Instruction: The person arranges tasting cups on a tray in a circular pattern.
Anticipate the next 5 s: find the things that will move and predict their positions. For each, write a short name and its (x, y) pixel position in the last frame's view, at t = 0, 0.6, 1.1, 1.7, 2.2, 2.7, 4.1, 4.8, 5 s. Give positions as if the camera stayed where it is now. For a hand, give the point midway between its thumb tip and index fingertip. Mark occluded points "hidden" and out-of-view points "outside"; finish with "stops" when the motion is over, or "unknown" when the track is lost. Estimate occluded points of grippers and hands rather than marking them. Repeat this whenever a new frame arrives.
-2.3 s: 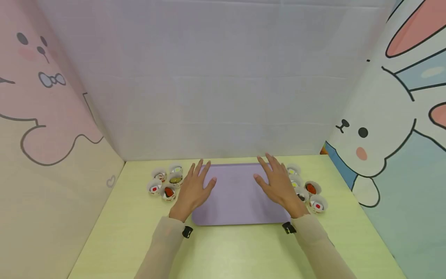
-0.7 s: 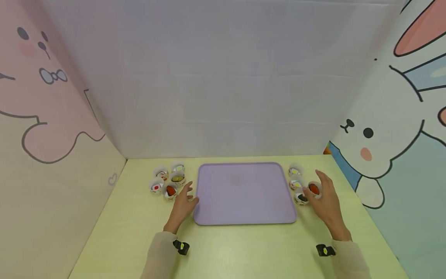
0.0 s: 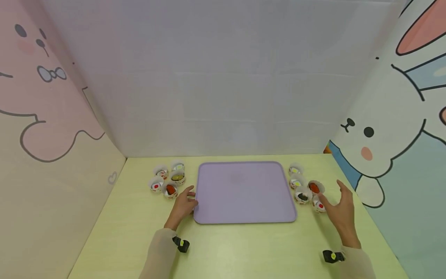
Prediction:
small white cup with a red piece: (320, 204) (320, 204) (320, 204) (322, 203) (323, 202) (324, 193) (276, 167) (254, 163) (250, 164)
right hand: (328, 187) (332, 195) (323, 199) (318, 202) (321, 202) (320, 190) (273, 166) (250, 163) (247, 163)

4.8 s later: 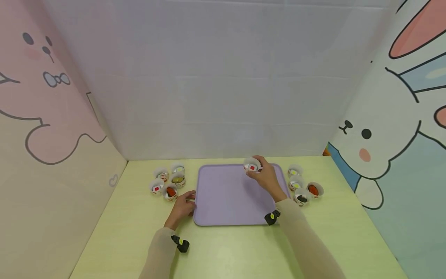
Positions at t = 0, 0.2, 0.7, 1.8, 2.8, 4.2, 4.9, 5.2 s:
small white cup with a red piece: (252, 165) (249, 166) (244, 166) (241, 165) (236, 168) stops
right hand: (249, 165) (246, 165) (241, 166) (239, 165) (243, 164) (276, 160) (302, 166) (314, 169)

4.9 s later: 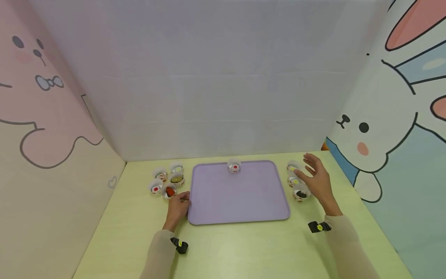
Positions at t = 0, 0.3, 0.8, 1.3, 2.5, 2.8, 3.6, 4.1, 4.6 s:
small white cup with orange-red filling: (314, 185) (314, 185) (314, 185) (314, 185) (314, 185) (314, 185) (321, 181) (315, 175) (301, 167)
right hand: (300, 162) (312, 164) (324, 172) (319, 181) (311, 185) (311, 185) (317, 180) (313, 174) (299, 166)

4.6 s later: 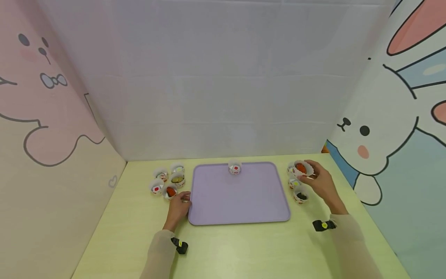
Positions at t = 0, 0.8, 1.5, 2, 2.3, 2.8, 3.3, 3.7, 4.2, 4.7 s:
small white cup with orange-red filling: (302, 169) (274, 166) (259, 165) (255, 168) (252, 170) (249, 172) stops
right hand: (300, 168) (272, 167) (257, 166) (253, 168) (250, 170) (248, 172) (247, 171) (248, 168) (251, 164) (253, 159)

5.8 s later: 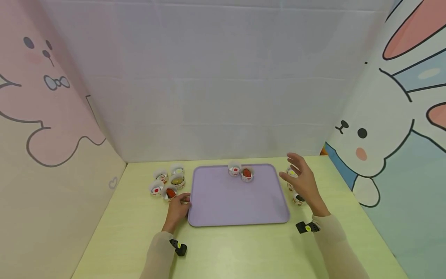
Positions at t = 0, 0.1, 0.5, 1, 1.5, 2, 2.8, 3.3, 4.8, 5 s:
small white cup with dark green filling: (300, 198) (300, 198) (300, 198) (300, 198) (300, 198) (301, 196) (302, 197) (301, 196) (295, 186) (290, 185)
right hand: (283, 163) (286, 165) (295, 171) (304, 181) (304, 189) (301, 191) (299, 195) (299, 196) (293, 185) (288, 183)

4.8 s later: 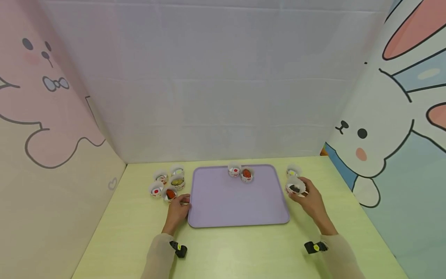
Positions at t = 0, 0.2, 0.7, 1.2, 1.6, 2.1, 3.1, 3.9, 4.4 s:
small white cup with dark green filling: (295, 187) (290, 185) (276, 182) (265, 181) (260, 181) (257, 184) stops
right hand: (293, 185) (288, 183) (274, 180) (263, 180) (259, 181) (255, 184) (255, 180) (271, 169) (286, 169)

